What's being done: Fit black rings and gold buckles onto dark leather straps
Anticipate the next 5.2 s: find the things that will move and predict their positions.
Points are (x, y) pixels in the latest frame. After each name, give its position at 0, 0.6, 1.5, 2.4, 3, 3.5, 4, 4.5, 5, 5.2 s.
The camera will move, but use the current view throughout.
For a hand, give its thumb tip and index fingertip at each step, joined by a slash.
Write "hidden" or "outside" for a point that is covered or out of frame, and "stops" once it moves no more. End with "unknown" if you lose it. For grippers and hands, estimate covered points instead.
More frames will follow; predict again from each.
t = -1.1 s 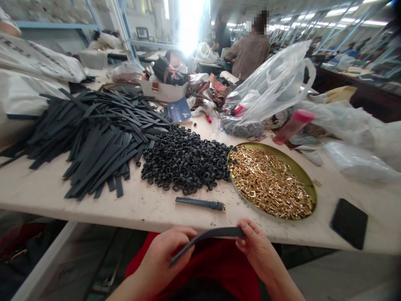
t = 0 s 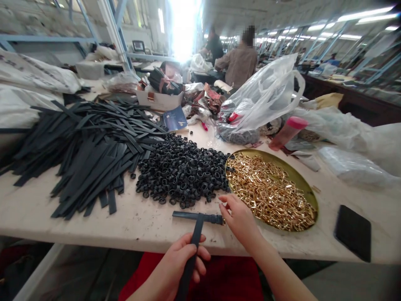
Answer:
dark leather strap: (191, 255) (192, 269) (213, 246) (210, 225) (216, 247) (208, 264) (211, 258) (219, 253) (223, 270) (226, 282)
gold buckle: hidden hidden hidden hidden (233, 239) (224, 256) (226, 245) (212, 257) (216, 270) (220, 286)
left hand: (199, 245)/(204, 240) (200, 242)/(206, 239) (211, 252)/(214, 262) (209, 228)/(210, 235) (234, 251)/(226, 244) (229, 263)/(223, 264) (215, 260)/(217, 266) (217, 264)/(216, 273) (226, 285)/(216, 289) (231, 300)/outside
right hand: (222, 204)/(219, 201) (214, 202)/(214, 205) (224, 237)/(223, 233) (247, 200)/(247, 200) (239, 242)/(236, 245) (229, 266)/(225, 261) (232, 248)/(227, 237) (220, 253)/(218, 260) (229, 270)/(225, 274) (233, 274)/(229, 280)

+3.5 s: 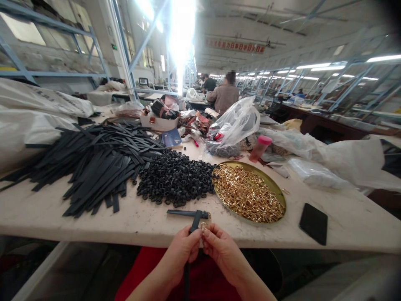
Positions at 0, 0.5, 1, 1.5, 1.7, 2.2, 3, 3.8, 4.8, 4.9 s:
dark leather strap: (192, 232) (196, 233) (202, 230) (204, 239) (205, 244) (207, 249) (195, 215) (195, 220) (191, 230) (189, 230)
gold buckle: (204, 227) (206, 223) (197, 233) (198, 239) (200, 247) (201, 248) hidden hidden (199, 228) (196, 229)
left hand: (206, 228)/(204, 235) (198, 232)/(200, 241) (200, 236)/(199, 244) (203, 244)/(198, 252) (205, 249)/(198, 257) (204, 253)/(199, 263) (196, 215)/(195, 223) (197, 223)/(196, 231) (194, 230)/(190, 226) (193, 230)/(190, 230)
right hand: (206, 230)/(205, 232) (210, 222)/(208, 219) (202, 229)/(201, 237) (208, 238)/(206, 244) (210, 240)/(208, 247) (206, 251)/(207, 254) (210, 194)/(206, 194) (208, 216)/(207, 217) (200, 222)/(196, 227) (197, 224)/(194, 229)

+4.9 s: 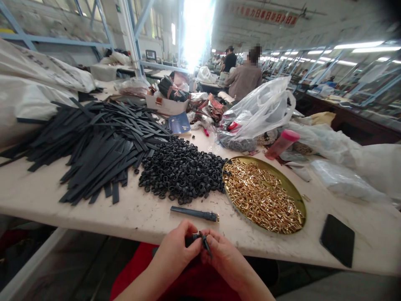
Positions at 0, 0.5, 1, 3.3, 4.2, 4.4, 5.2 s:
dark leather strap: (195, 239) (208, 246) (213, 285) (203, 238) (182, 222) (184, 214) (181, 219)
gold buckle: (204, 238) (223, 241) (229, 289) hidden hidden hidden (207, 225)
left hand: (200, 239)/(196, 237) (210, 256)/(208, 251) outside/(216, 286) (201, 242)/(197, 250) (168, 202)/(168, 200) (122, 173)/(123, 172) (187, 223)/(193, 214)
right hand: (206, 236)/(201, 239) (214, 238)/(216, 236) (217, 285)/(216, 287) (207, 229)/(201, 224) (202, 227)/(202, 213) (199, 222)/(201, 207) (209, 197)/(209, 201)

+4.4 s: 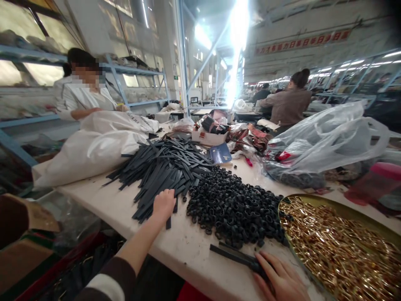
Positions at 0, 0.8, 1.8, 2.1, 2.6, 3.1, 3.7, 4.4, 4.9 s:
dark leather strap: hidden (240, 281) outside outside (277, 276) (298, 292) outside outside (269, 275)
gold buckle: hidden hidden hidden hidden hidden (312, 285) outside outside hidden
left hand: (179, 198)/(179, 197) (246, 274)/(251, 263) outside outside (278, 281)/(280, 297) (295, 291)/outside outside outside (273, 280)/(270, 290)
right hand: (257, 276)/(258, 256) (268, 244)/(267, 249) outside outside (330, 244)/(329, 249) (320, 287)/(321, 295) outside outside (290, 240)/(291, 243)

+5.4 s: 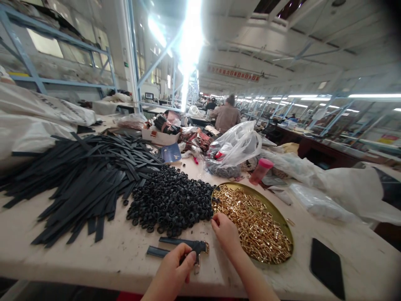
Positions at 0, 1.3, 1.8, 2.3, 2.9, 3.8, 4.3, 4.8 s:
dark leather strap: (193, 252) (200, 266) (188, 264) (200, 281) outside (186, 274) (179, 254) (185, 259)
dark leather strap: hidden hidden hidden hidden hidden hidden (152, 219) outside
gold buckle: hidden hidden (200, 261) (215, 280) outside (208, 264) (202, 243) (209, 254)
left hand: (197, 250)/(192, 261) (197, 268)/(192, 263) (194, 268)/(192, 266) (201, 292)/(205, 282) outside (99, 198)/(97, 197) (142, 221)/(144, 222) outside
right hand: (213, 220)/(213, 224) (215, 260)/(205, 252) (199, 265)/(200, 268) (205, 277)/(203, 278) outside unknown

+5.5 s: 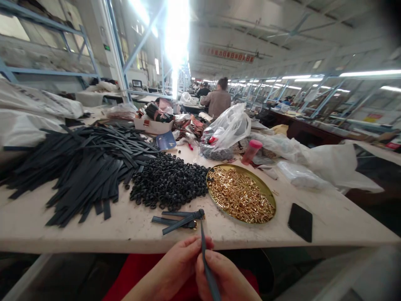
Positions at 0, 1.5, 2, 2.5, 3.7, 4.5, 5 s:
dark leather strap: (206, 263) (192, 221) (191, 218) (196, 209) (203, 244) (200, 231) (196, 241)
gold buckle: hidden hidden hidden hidden (202, 238) (193, 235) (192, 239)
left hand: (204, 241)/(208, 246) (192, 226)/(194, 235) (193, 220)/(194, 229) (200, 210)/(201, 215) (206, 243)/(208, 259) (198, 239)/(194, 246) (197, 246)/(192, 253)
right hand: (204, 252)/(199, 270) (194, 217)/(195, 219) (215, 202)/(214, 205) (219, 194)/(219, 196) (206, 236)/(201, 235) (201, 228)/(200, 237) (197, 244)/(198, 247)

